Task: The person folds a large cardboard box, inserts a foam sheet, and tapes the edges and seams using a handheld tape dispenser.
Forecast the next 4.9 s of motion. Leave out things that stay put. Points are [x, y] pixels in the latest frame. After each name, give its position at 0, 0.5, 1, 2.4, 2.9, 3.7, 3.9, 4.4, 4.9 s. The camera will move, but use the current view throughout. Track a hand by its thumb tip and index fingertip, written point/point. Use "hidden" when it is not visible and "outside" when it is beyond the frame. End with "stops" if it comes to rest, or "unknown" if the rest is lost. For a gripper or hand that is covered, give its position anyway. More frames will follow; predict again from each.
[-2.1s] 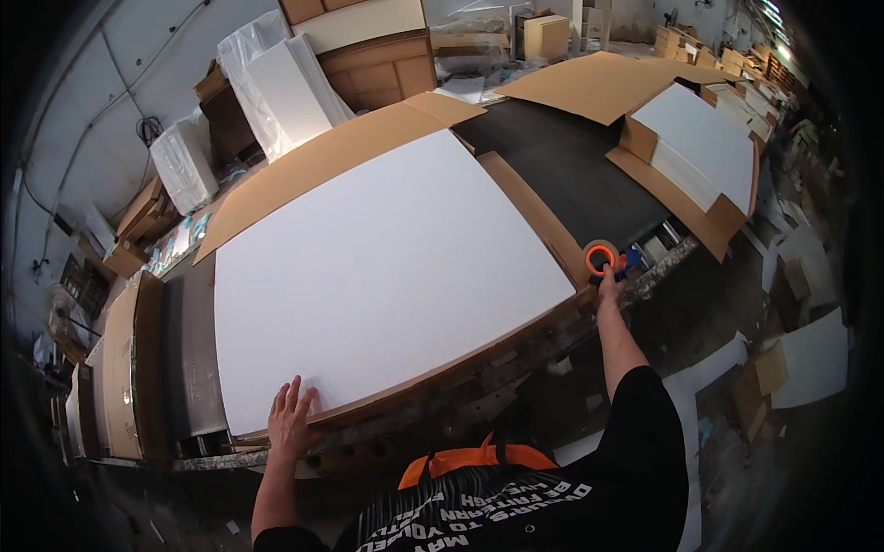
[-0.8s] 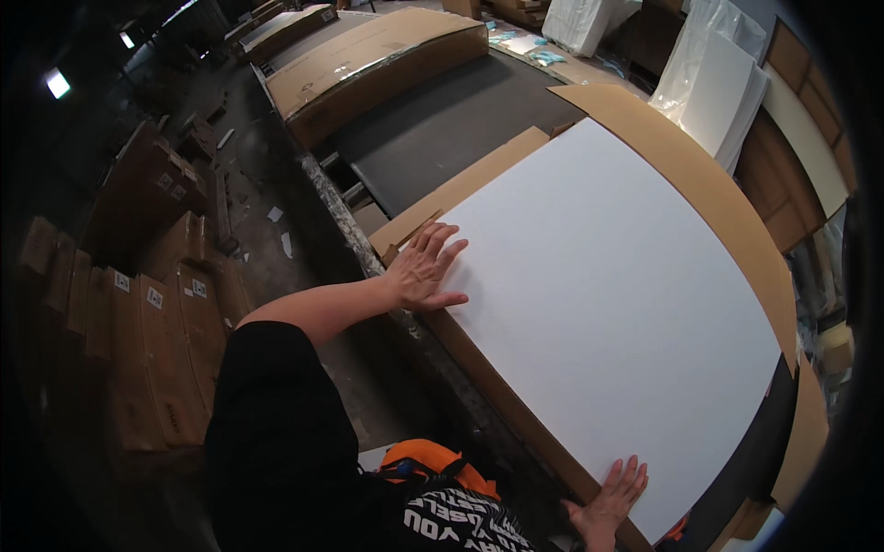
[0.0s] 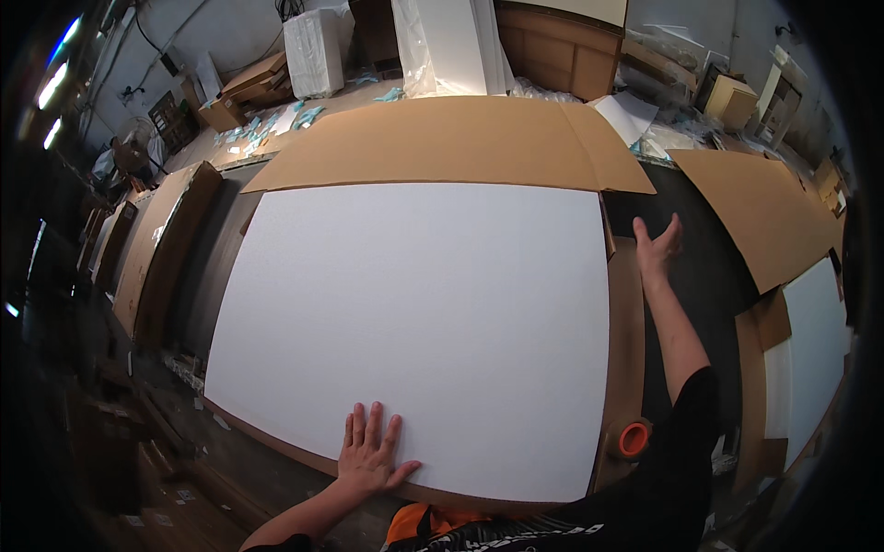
large brown cardboard box: [435, 172] [425, 168] [443, 148] [441, 326] [412, 331] [436, 342] [442, 349] [396, 324] [389, 325]
blue and orange tape dispenser: [633, 440] [633, 440] [633, 440] [633, 440] [633, 440] [633, 440] [633, 440] [633, 440] [588, 423]
left hand: [419, 466]/[396, 418] [402, 475]/[376, 430] [397, 454]/[375, 405] [362, 451]/[369, 401] [352, 464]/[360, 409] [442, 142]/[433, 140] [454, 156]/[442, 148] [372, 473]/[398, 437] [367, 471]/[404, 445]
right hand: [636, 220]/[676, 213] [594, 128]/[604, 131] [626, 240]/[628, 231] [433, 485]/[439, 477] [435, 474]/[450, 465] [425, 484]/[433, 473] [421, 490]/[428, 481] [435, 496]/[438, 492] [573, 421]/[580, 417]

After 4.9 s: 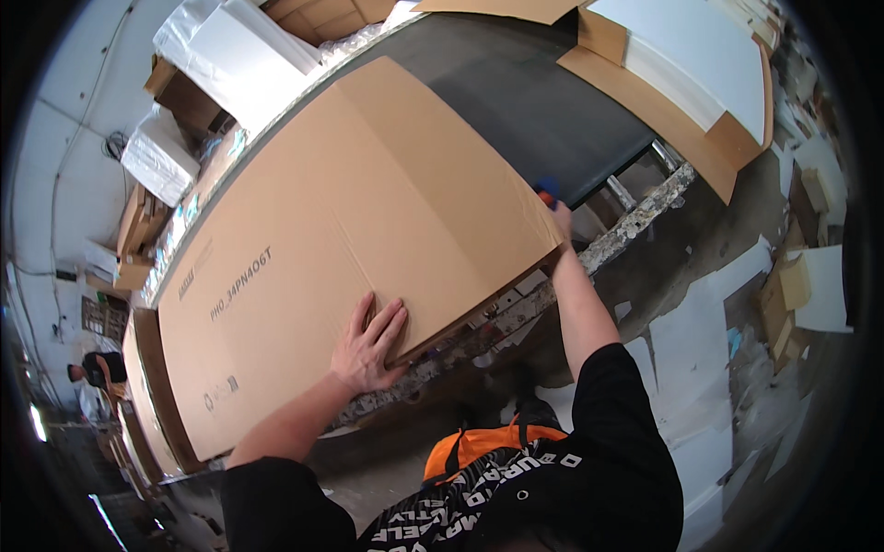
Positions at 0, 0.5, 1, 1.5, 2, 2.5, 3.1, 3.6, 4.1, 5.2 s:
large brown cardboard box: [338, 255] [290, 298] [294, 307] [289, 321] [283, 333] [280, 338] [281, 338] [279, 338] [280, 335] [272, 343]
blue and orange tape dispenser: [547, 195] [468, 258] [544, 432] [474, 398] [431, 389] [387, 376] [374, 363] [340, 346] [393, 407] [399, 436]
left hand: [402, 370]/[403, 311] [401, 356]/[408, 309] [404, 357]/[411, 314] [419, 373]/[394, 317] [389, 363]/[381, 333] [384, 370]/[371, 334] [364, 340]/[382, 324] [351, 331]/[365, 319] [358, 306]/[363, 305] [364, 317]/[369, 302]
right hand: [533, 203]/[541, 201] [472, 267]/[466, 212] [551, 417]/[545, 389] [512, 392]/[474, 363] [460, 402]/[433, 328] [394, 393]/[407, 313] [356, 385]/[387, 300] [353, 372]/[330, 305] [417, 415]/[396, 387] [424, 439]/[409, 412]

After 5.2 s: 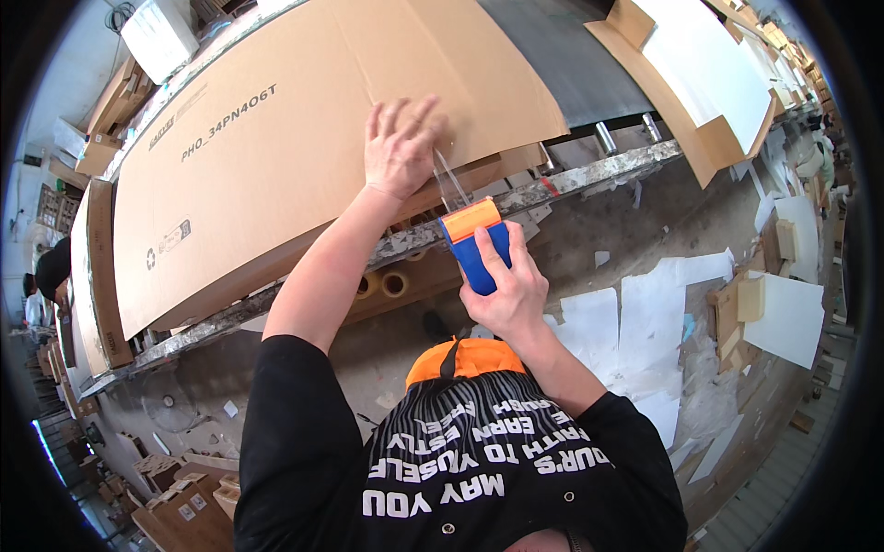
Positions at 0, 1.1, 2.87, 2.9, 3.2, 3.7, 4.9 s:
large brown cardboard box: [304, 145] [304, 155] [254, 170] [255, 170] [254, 168] [226, 174] [212, 208]
blue and orange tape dispenser: [479, 246] [468, 277] [267, 286] [272, 297] [278, 304] [285, 346] [161, 382]
left hand: [430, 134]/[443, 119] [436, 192]/[432, 124] [231, 295]/[222, 253] [231, 296]/[222, 254] [231, 298]/[222, 258] [176, 327]/[154, 289] [169, 351]/[156, 313]
right hand: [473, 280]/[478, 230] [469, 259]/[458, 248] [258, 296]/[271, 269] [265, 309]/[278, 281] [275, 307]/[287, 300] [278, 345]/[290, 318] [157, 383]/[159, 364]

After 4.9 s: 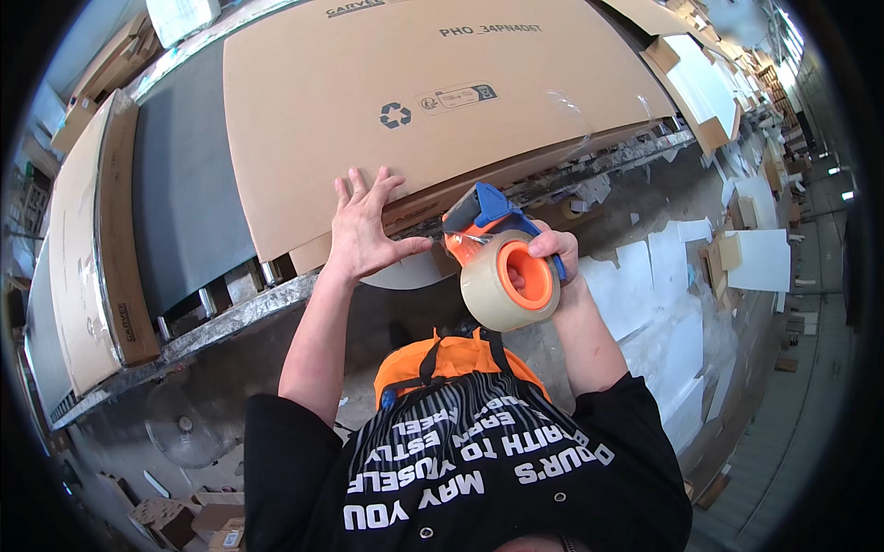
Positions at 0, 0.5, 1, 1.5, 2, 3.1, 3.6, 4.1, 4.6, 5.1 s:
large brown cardboard box: [442, 97] [433, 87] [427, 93] [421, 94] [413, 92] [394, 100] stops
blue and orange tape dispenser: [503, 258] [448, 236] [434, 256] [469, 267] [381, 113] [517, 278] [636, 220] [608, 217] [487, 243] [477, 188]
left hand: [424, 242]/[396, 183] [407, 242]/[400, 206] [380, 213]/[384, 209] [392, 244]/[360, 184] [376, 227]/[367, 193] [464, 215]/[444, 159] [594, 181]/[604, 203] [572, 201]/[576, 204] [430, 221]/[438, 225] [260, 259]/[255, 266]
right hand: [533, 244]/[483, 233] [483, 217]/[427, 215] [466, 238]/[417, 237] [506, 262]/[448, 255] [375, 121]/[395, 96] [519, 297]/[517, 265] [643, 247]/[643, 208] [624, 238]/[612, 207] [528, 254]/[486, 243] [520, 198]/[474, 186]

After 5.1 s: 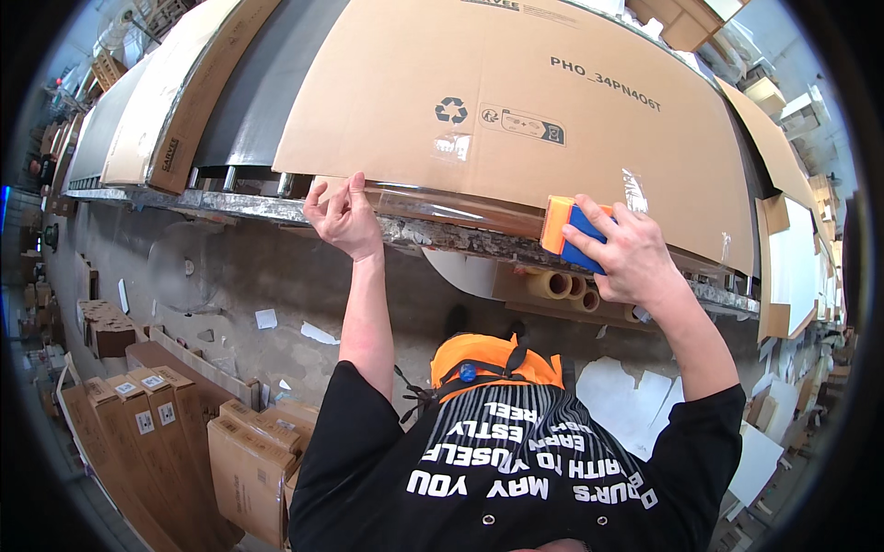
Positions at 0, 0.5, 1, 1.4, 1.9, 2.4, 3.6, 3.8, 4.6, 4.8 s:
large brown cardboard box: [546, 117] [546, 117] [546, 117] [531, 143] [532, 126] [509, 131] [509, 119] [510, 108] [496, 135] [510, 118]
blue and orange tape dispenser: [577, 235] [559, 241] [551, 255] [507, 239] [686, 277] [675, 287] [676, 263] [686, 260] [676, 286] [608, 257]
left hand: [359, 175]/[350, 179] [349, 182]/[313, 201] [431, 200]/[410, 163] [412, 184]/[404, 153] [553, 218]/[550, 167] [695, 271]/[699, 224] [571, 244]/[589, 173] [452, 223]/[449, 146] [331, 196]/[325, 147] [291, 147]/[296, 90]
right hand: [606, 266]/[576, 231] [587, 265]/[561, 228] [586, 265]/[559, 230] [566, 268]/[559, 250] [733, 306]/[727, 280] [707, 296]/[707, 287] [698, 269]/[686, 228] [704, 266]/[690, 228] [696, 275]/[693, 240] [648, 239]/[651, 195]

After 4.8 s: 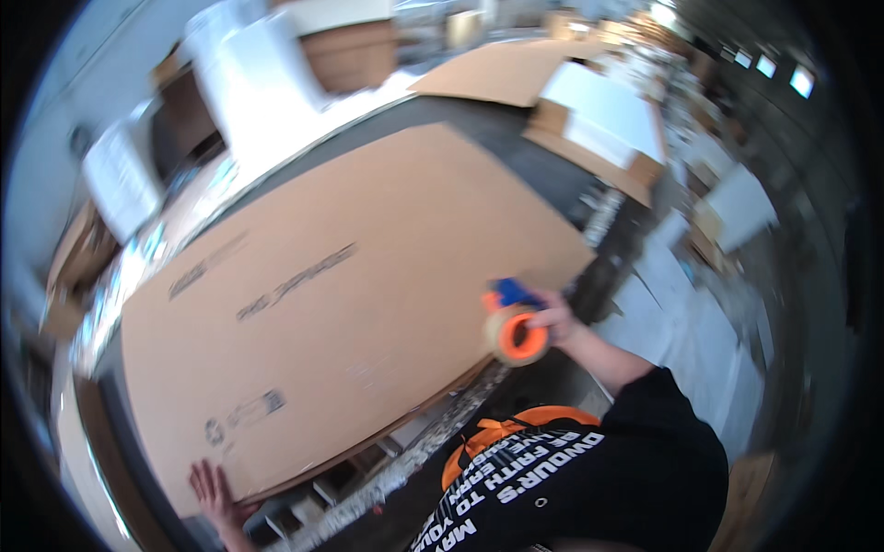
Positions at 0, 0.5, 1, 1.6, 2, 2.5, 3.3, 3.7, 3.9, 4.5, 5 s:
large brown cardboard box: [345, 304] [399, 289] [405, 253] [381, 286] [399, 357] [450, 443] [439, 434] [420, 443] [419, 444] [411, 454] [464, 462]
blue and orange tape dispenser: [514, 324] [468, 245] [424, 510] stops
left hand: [257, 500]/[215, 467] [360, 368]/[333, 345] [407, 354]/[380, 338] [408, 365]/[379, 345] [383, 411]/[347, 393] [416, 521]/[377, 521] outside outside unknown
right hand: [534, 327]/[501, 289] [426, 244]/[415, 228] [404, 192]/[405, 167] [388, 164]/[395, 149] [441, 194]/[450, 174] [550, 320]/[565, 294] [578, 385]/[586, 359] [572, 386]/[578, 360] [569, 388]/[576, 361] [562, 394]/[568, 368] [556, 415]/[561, 384]

